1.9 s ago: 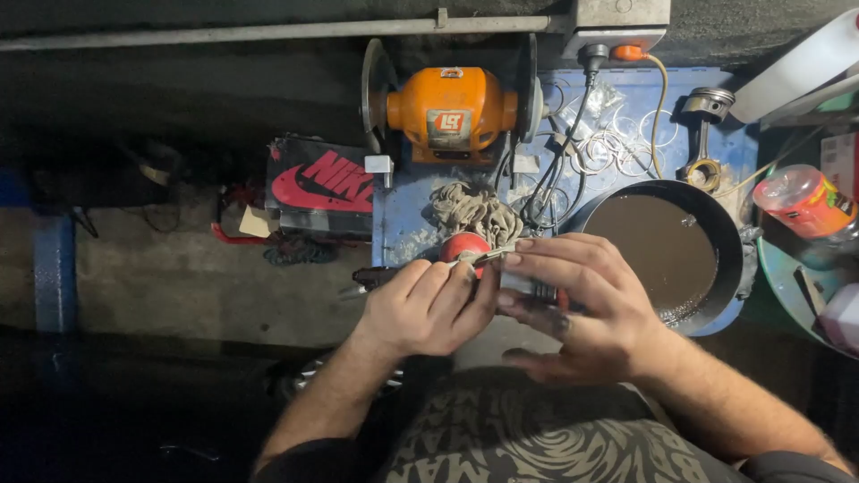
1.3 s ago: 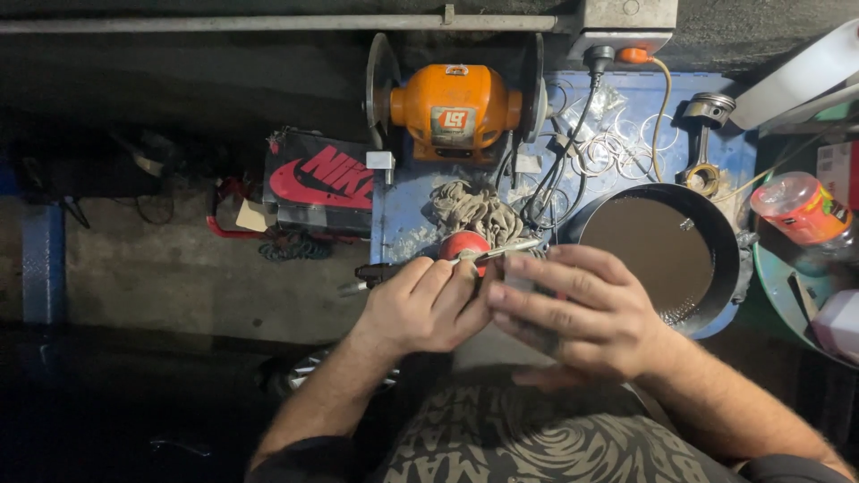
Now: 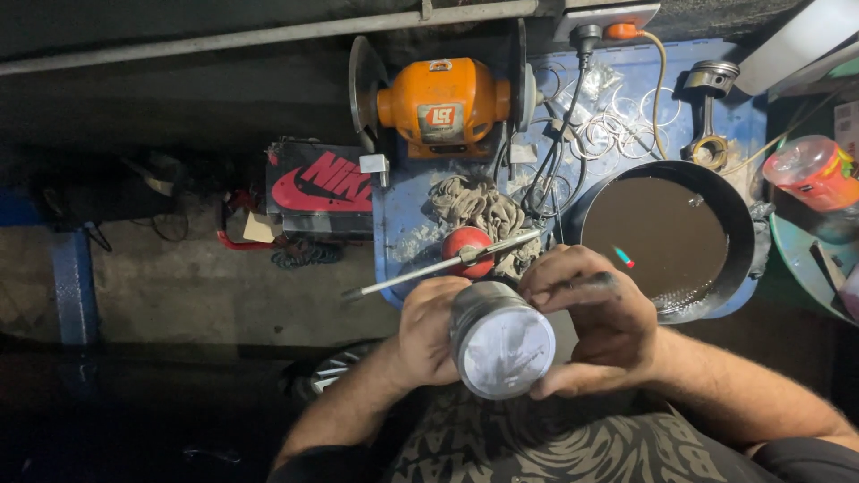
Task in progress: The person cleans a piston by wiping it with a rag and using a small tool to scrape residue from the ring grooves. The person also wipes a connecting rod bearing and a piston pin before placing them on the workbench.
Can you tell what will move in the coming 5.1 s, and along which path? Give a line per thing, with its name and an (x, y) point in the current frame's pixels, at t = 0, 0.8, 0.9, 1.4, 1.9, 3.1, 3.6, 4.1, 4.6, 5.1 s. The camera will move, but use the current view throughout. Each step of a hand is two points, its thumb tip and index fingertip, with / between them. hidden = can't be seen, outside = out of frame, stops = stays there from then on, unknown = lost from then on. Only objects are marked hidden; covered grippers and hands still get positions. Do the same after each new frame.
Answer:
silver piston with connecting rod: (497, 341) (485, 326) (445, 278) (345, 184) (348, 165) (357, 163) (358, 200) (347, 194) (348, 160) (362, 163)
left hand: (486, 349)/(495, 300) (461, 326)/(455, 321) (439, 293)/(428, 288) (345, 204)/(346, 196) (345, 180)/(340, 177) (350, 178)/(338, 171) (349, 222)/(353, 209) (336, 200)/(340, 199) (335, 179)/(337, 180) (345, 179)/(346, 171)
right hand: (540, 400)/(545, 305) (506, 296)/(513, 291) (478, 240)/(464, 241) (326, 186)/(351, 185) (326, 161)/(343, 175) (339, 162)/(350, 185) (338, 223)/(347, 179) (330, 225)/(337, 159) (317, 157)/(336, 172) (338, 161)/(348, 183)

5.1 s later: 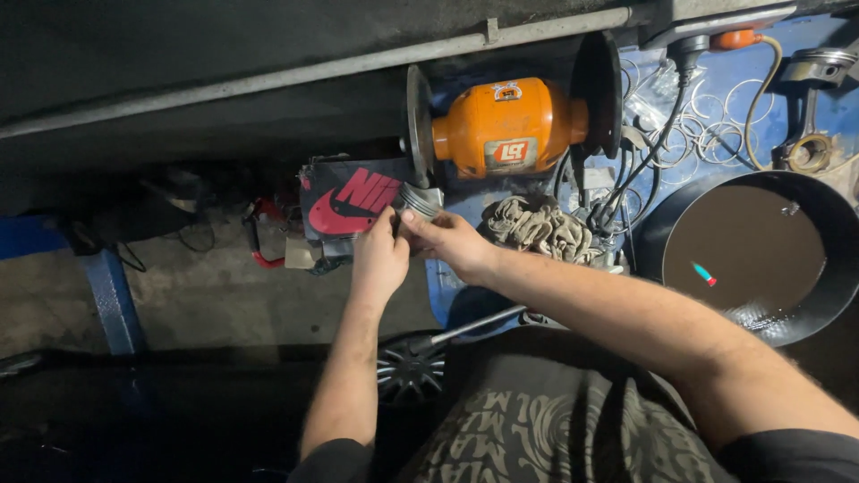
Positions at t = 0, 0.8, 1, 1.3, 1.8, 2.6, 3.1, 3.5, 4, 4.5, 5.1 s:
silver piston with connecting rod: (417, 205) (460, 301) (459, 302) (477, 324) (411, 355) (365, 366) (511, 388) (785, 457) outside outside outside
left hand: (400, 224)/(398, 212) (456, 311)/(465, 321) (468, 329)/(470, 326) (473, 347)/(475, 344) (414, 384)/(420, 377) (362, 391)/(376, 372) (496, 389)/(505, 364) (743, 456)/(735, 418) outside outside outside
right hand: (398, 213)/(402, 226) (480, 336)/(440, 261) (475, 315)/(449, 269) (474, 282)/(466, 288) (512, 195)/(513, 193) (497, 214)/(508, 199) outside/(512, 360) outside/(796, 440) outside outside outside

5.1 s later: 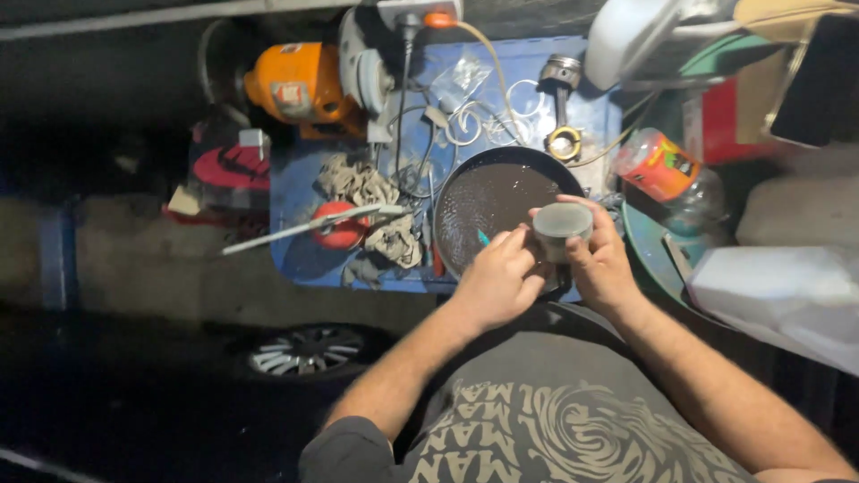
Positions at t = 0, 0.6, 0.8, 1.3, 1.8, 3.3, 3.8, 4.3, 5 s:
silver piston with connecting rod: (561, 233) (560, 218) (555, 220) (555, 231) hidden (565, 278) (582, 256) (578, 267) (572, 260)
grey-beige wiping rag: (344, 177) (344, 177) (353, 181) (314, 150) (551, 255) (509, 272) (440, 252) (524, 277) (590, 296)
left hand: (533, 271)/(531, 267) (367, 194)/(362, 200) (341, 176)/(328, 160) (316, 169)/(293, 152) (535, 299)/(532, 256) (520, 276)/(521, 259) (451, 255)/(425, 246) (539, 304)/(528, 267) (597, 300)/(582, 290)
right hand: (563, 248)/(561, 195) (551, 225)/(547, 187) (539, 255)/(544, 181) (521, 274)/(541, 195) (517, 291)/(514, 227) (510, 330)/(520, 237) (526, 275)/(555, 215) (532, 298)/(557, 225) (551, 266)/(550, 231)

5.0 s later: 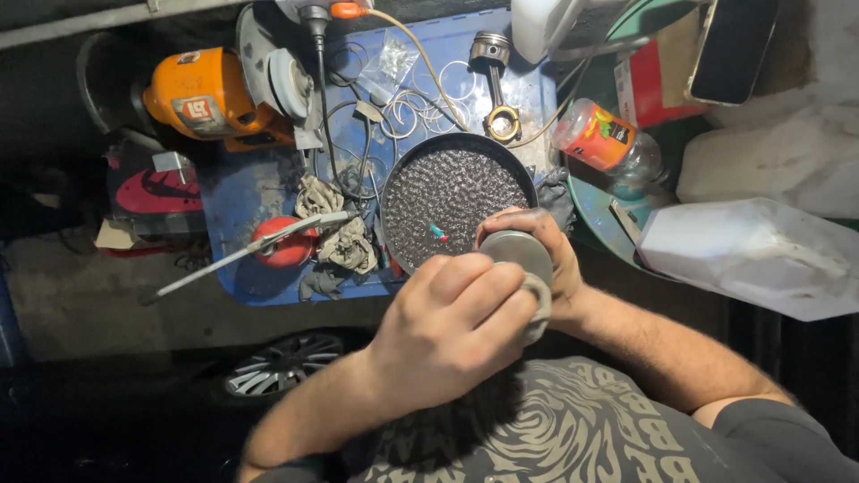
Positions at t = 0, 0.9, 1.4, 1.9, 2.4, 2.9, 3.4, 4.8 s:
silver piston with connecting rod: (518, 258) (521, 265) (533, 266) (534, 261) (535, 271) (536, 281) (519, 275) (540, 221)
grey-beige wiping rag: (534, 303) (530, 232) (429, 218) (433, 264) (559, 289) (433, 252) (439, 288) (463, 287)
left hand: (539, 312)/(524, 300) (508, 234)/(529, 223) (434, 226)/(433, 210) (438, 298)/(435, 249) (547, 282)/(551, 272) (440, 261)/(441, 245) (437, 301)/(447, 277) (496, 307)/(461, 239)
right hand: (497, 268)/(492, 230) (481, 286)/(489, 229) (484, 297)/(498, 225) (479, 299)/(489, 228) (486, 285)/(490, 232) (500, 315)/(501, 237) (486, 311)/(487, 238) (579, 205)/(507, 186)

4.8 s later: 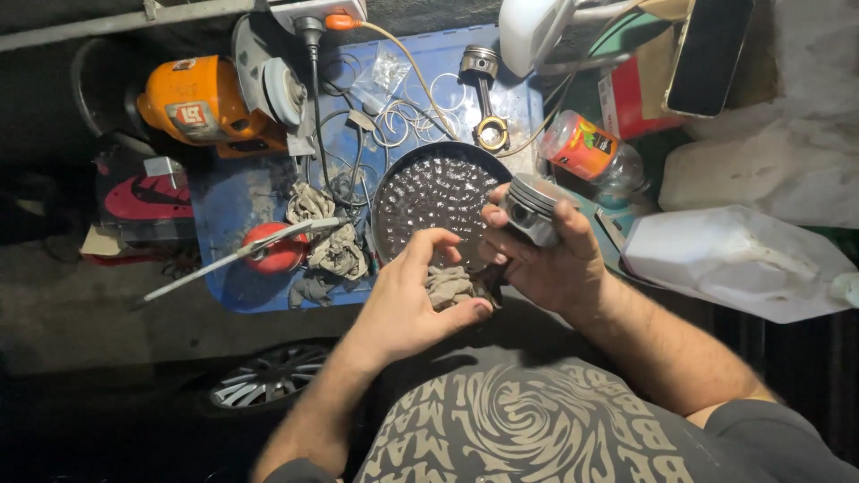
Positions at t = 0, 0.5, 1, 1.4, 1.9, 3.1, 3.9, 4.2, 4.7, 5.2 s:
silver piston with connecting rod: (528, 224) (527, 224) (499, 213) (489, 231) (505, 234) (523, 242) (517, 242) (515, 226) (513, 287) (514, 279)
grey-beige wiping rag: (454, 288) (455, 298) (458, 297) (408, 225) (412, 210) (418, 206) (357, 313) (465, 279) (429, 209) (457, 252)
left hand: (486, 308)/(452, 241) (480, 306)/(473, 277) (473, 290)/(458, 276) (419, 244)/(402, 225) (410, 214)/(407, 206) (435, 227)/(420, 209) (291, 273)/(304, 243) (458, 316)/(432, 259) (418, 216)/(450, 187) (506, 320)/(493, 218)
right hand: (565, 208)/(496, 190) (604, 199)/(490, 198) (547, 185)/(478, 239) (526, 195)/(453, 238) (543, 197)/(475, 250) (547, 235)/(510, 265) (537, 215)/(487, 266) (522, 232)/(547, 305) (538, 322)/(510, 332) (489, 263)/(439, 279)

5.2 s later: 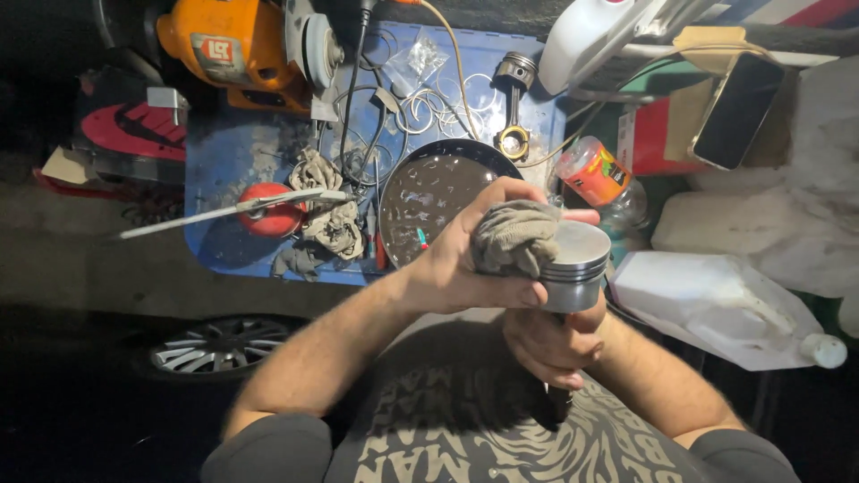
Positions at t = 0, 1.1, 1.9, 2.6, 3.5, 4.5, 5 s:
silver piston with connecting rod: (570, 275) (548, 221) (533, 238) (522, 230) (525, 230) (540, 220) (535, 210)
grey-beige wiping rag: (515, 239) (562, 251) (552, 270) (541, 268) (471, 218) (510, 225) (529, 242)
left hand: (556, 313)/(557, 212) (526, 265)/(529, 233) (536, 290)/(546, 267) (521, 305)/(522, 269) (460, 238)/(464, 226) (499, 248)/(514, 231) (510, 256)/(527, 240)
right hand: (546, 256)/(493, 262) (573, 255)/(552, 305) (592, 255)/(511, 267) (583, 242)/(508, 316) (567, 211)/(538, 267) (584, 208)/(549, 268) (582, 213)/(497, 263)

